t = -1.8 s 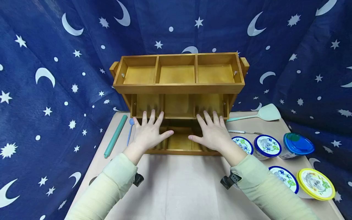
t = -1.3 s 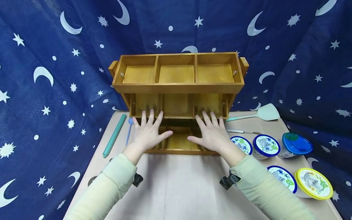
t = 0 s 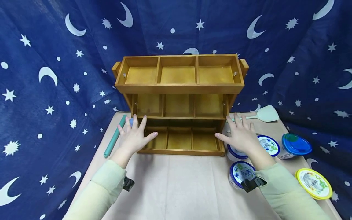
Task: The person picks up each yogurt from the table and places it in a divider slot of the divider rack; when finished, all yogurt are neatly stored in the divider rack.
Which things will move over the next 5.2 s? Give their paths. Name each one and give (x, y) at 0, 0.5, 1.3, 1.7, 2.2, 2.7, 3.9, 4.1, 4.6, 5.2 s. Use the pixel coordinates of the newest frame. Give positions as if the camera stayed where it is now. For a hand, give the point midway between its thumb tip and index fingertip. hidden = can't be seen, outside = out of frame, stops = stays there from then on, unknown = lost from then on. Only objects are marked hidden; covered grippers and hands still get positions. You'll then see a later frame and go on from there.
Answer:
blue-rimmed yogurt cup: (236, 152) (236, 152) (236, 152) (236, 152) (236, 152) (237, 145) (239, 145) (240, 143) (233, 139) (217, 137)
left hand: (154, 124) (145, 124) (139, 131) (138, 134) (141, 139) (143, 144) stops
right hand: (226, 125) (238, 127) (246, 136) (244, 140) (243, 143) (241, 144) (244, 145) (245, 143) (240, 139) (226, 139)

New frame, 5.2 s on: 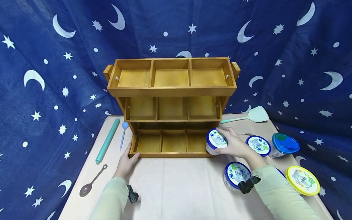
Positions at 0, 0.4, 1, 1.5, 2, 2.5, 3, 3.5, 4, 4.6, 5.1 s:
blue-rimmed yogurt cup: (217, 141) (202, 141) (180, 140) (167, 141) (154, 140) (148, 140) stops
right hand: (219, 140) (204, 140) (182, 140) (168, 141) (156, 142) (150, 142) (150, 142) (153, 142) (154, 141) (156, 141) (163, 139)

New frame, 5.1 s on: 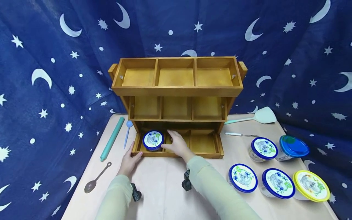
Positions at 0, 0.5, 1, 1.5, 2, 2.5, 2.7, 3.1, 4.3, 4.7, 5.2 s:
blue-rimmed yogurt cup: (243, 178) (243, 178) (243, 178) (243, 178) (243, 178) (243, 178) (243, 178) (243, 178) (236, 174) (234, 170) (226, 163)
right hand: (167, 138) (182, 136) (198, 135) (216, 141) (228, 147) (233, 160) (232, 164) (233, 173) (236, 172) (235, 169) (228, 162)

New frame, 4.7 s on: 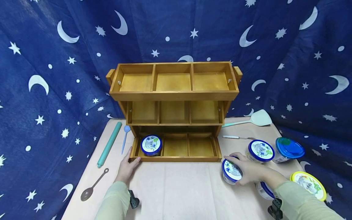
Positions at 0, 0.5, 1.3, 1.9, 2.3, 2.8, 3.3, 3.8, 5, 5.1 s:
blue-rimmed yogurt cup: (233, 171) (225, 164) (202, 149) (187, 144) (183, 143) (180, 145) stops
right hand: (234, 172) (227, 165) (205, 149) (189, 145) (185, 144) (182, 146) (181, 146) (185, 146) (206, 145) (210, 145)

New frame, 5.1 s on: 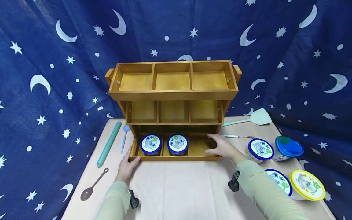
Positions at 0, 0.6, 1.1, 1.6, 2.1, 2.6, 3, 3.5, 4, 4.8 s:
blue-rimmed yogurt cup: (260, 150) (260, 150) (260, 150) (258, 150) (257, 150) (255, 150) (251, 150) (246, 151) (243, 149) (230, 142)
right hand: (210, 144) (234, 140) (252, 141) (259, 147) (261, 148) (258, 148) (253, 148) (249, 150) (246, 147) (232, 142)

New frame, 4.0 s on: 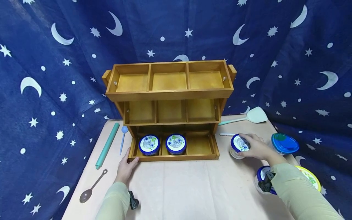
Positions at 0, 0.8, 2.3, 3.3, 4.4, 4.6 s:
blue-rimmed yogurt cup: (240, 146) (227, 140) (204, 143) stops
right hand: (243, 145) (229, 140) (206, 143) (209, 143) (234, 147) (239, 149)

